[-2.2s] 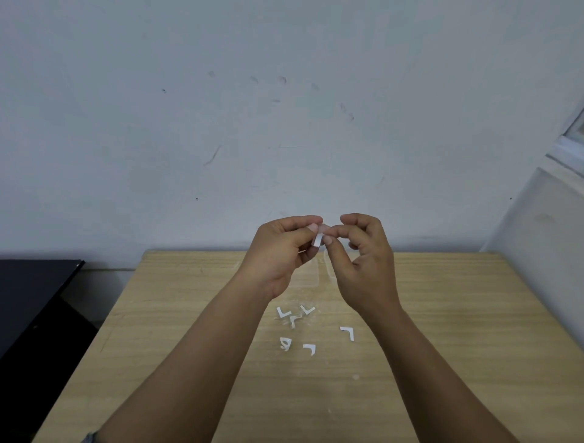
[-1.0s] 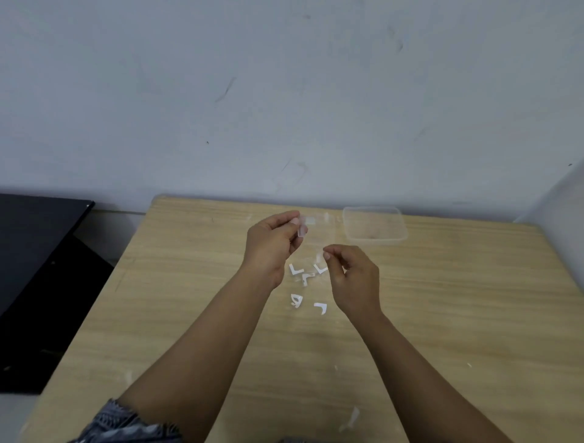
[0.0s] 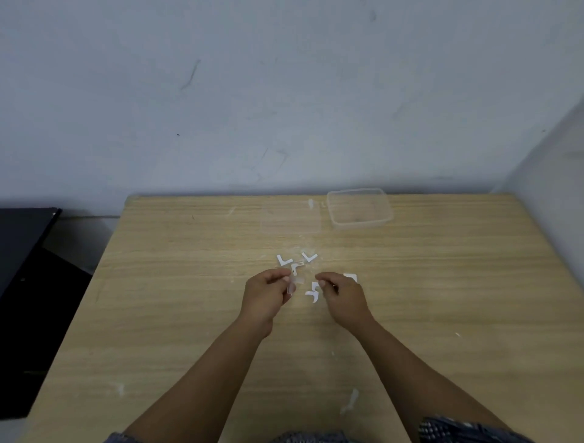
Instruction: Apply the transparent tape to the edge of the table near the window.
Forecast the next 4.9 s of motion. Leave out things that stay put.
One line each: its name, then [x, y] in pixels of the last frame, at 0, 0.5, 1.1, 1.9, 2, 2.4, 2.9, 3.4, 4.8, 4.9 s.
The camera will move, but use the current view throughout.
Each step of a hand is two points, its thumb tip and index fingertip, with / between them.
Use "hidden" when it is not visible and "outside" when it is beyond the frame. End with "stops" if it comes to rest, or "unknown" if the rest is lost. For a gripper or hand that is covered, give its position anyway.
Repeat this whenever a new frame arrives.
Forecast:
transparent L-shaped corner tape: [294, 282] [321, 296] [399, 338] outside outside outside outside outside outside outside
left hand: [286, 281]/[289, 274] [313, 297]/[318, 292] [401, 343]/[403, 346] outside outside outside outside outside outside outside
right hand: [323, 283]/[316, 277] [329, 303]/[329, 292] [407, 336]/[406, 328] outside outside outside outside outside outside outside

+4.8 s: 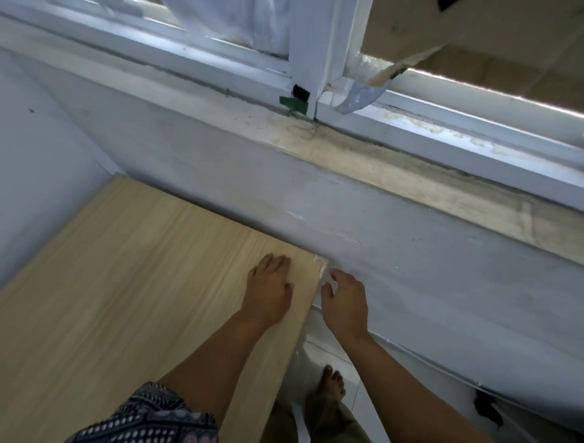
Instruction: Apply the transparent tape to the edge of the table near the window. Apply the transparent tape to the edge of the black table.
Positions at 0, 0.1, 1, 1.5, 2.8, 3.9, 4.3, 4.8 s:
left hand: [289, 279]/[284, 253] [275, 291]/[275, 269] outside outside outside outside unknown
right hand: [326, 284]/[330, 272] [315, 290]/[321, 275] outside/[183, 408] outside outside outside unknown

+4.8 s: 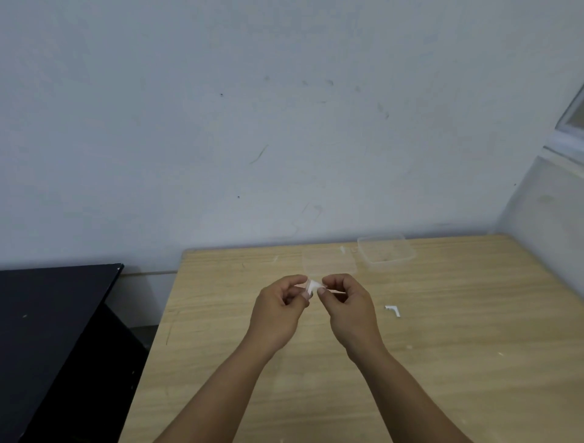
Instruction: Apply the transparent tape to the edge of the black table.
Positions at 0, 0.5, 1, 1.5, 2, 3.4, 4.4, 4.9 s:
transparent L-shaped corner tape: [313, 286] [312, 277] [309, 279] [308, 275] [312, 274] [315, 267] [319, 260] [318, 260]
left hand: [307, 292]/[307, 278] [299, 276]/[307, 269] [298, 268]/[310, 268] [304, 271]/[308, 264] [309, 271]/[312, 263] [306, 260]/[310, 261] [311, 261]/[315, 243] [312, 259]/[314, 247]
right hand: [321, 290]/[321, 284] [318, 287]/[322, 275] [315, 282]/[314, 278] [311, 279]/[313, 283] [315, 274]/[311, 274] [328, 268]/[324, 264] [330, 270]/[321, 274] [328, 271]/[322, 272]

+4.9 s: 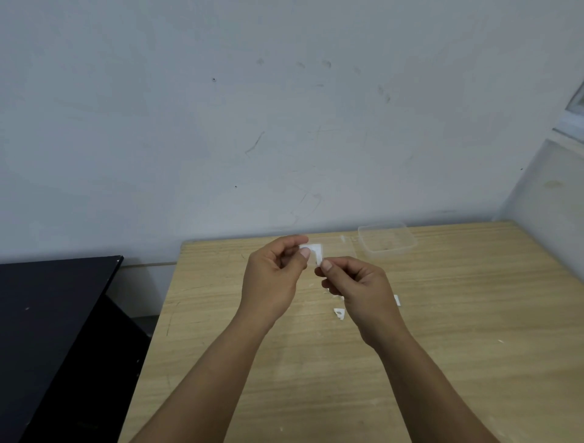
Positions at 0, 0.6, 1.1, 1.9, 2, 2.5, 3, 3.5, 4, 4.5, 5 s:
transparent L-shaped corner tape: [314, 251] [328, 259] [327, 258] [320, 262] [318, 261] [319, 261] [315, 261] [318, 271] [315, 269] [305, 263] [303, 316]
white L-shaped backing paper: hidden hidden hidden hidden hidden hidden hidden hidden [320, 269] [334, 262] [360, 315]
left hand: [307, 251]/[310, 238] [320, 256]/[325, 260] [319, 256]/[320, 244] [316, 256]/[321, 248] [313, 255]/[317, 246] [315, 255]/[318, 246] [310, 255]/[314, 247] [316, 263]/[320, 253] [311, 260]/[315, 253] [301, 256]/[305, 251] [299, 313]/[302, 310]
right hand: [324, 263]/[318, 264] [334, 255]/[331, 249] [333, 259]/[336, 246] [326, 262]/[323, 258] [325, 262]/[326, 250] [331, 261]/[323, 251] [325, 262]/[322, 249] [321, 266]/[319, 266] [319, 269]/[322, 269] [335, 262]/[338, 266] [362, 318]/[359, 314]

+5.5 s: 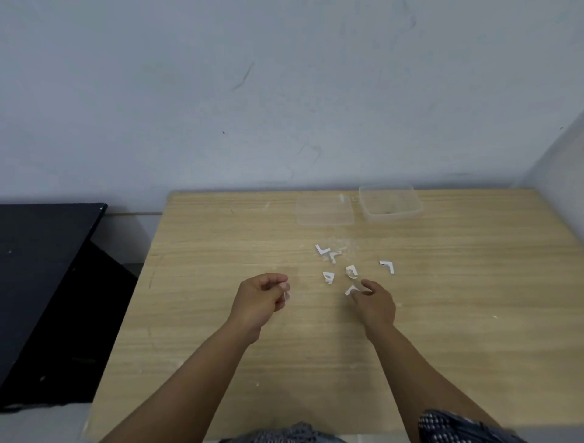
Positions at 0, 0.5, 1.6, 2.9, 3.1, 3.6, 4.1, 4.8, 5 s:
transparent L-shaped corner tape: [286, 290] [267, 310] outside outside outside outside outside outside outside
left hand: [283, 286]/[286, 282] [263, 305]/[265, 299] outside outside outside outside outside outside outside
right hand: [353, 292]/[361, 282] [278, 320]/[278, 302] outside/[32, 422] outside outside outside outside outside outside

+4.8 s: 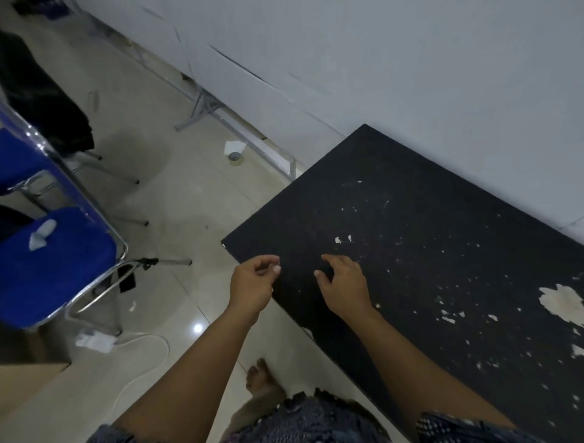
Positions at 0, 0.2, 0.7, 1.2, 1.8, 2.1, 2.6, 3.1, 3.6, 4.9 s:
transparent L-shaped corner tape: [276, 268] [264, 241] [280, 187] [315, 142] [343, 111] [360, 101] [367, 108] [368, 110] [369, 111] [355, 95]
left hand: [275, 265]/[278, 255] [268, 246]/[270, 236] [283, 203]/[286, 196] [314, 165]/[313, 158] [342, 124]/[342, 116] [355, 115]/[357, 114] [364, 119]/[366, 119] [366, 121]/[370, 121] [358, 125]/[370, 124] [324, 161]/[329, 131]
right hand: [318, 269]/[325, 253] [307, 252]/[316, 238] [317, 206]/[327, 197] [346, 175]/[356, 171] [361, 151]/[368, 152] [363, 151]/[369, 152] [364, 152]/[370, 153] [364, 151]/[370, 152] [364, 150]/[370, 152] [331, 150]/[357, 144]

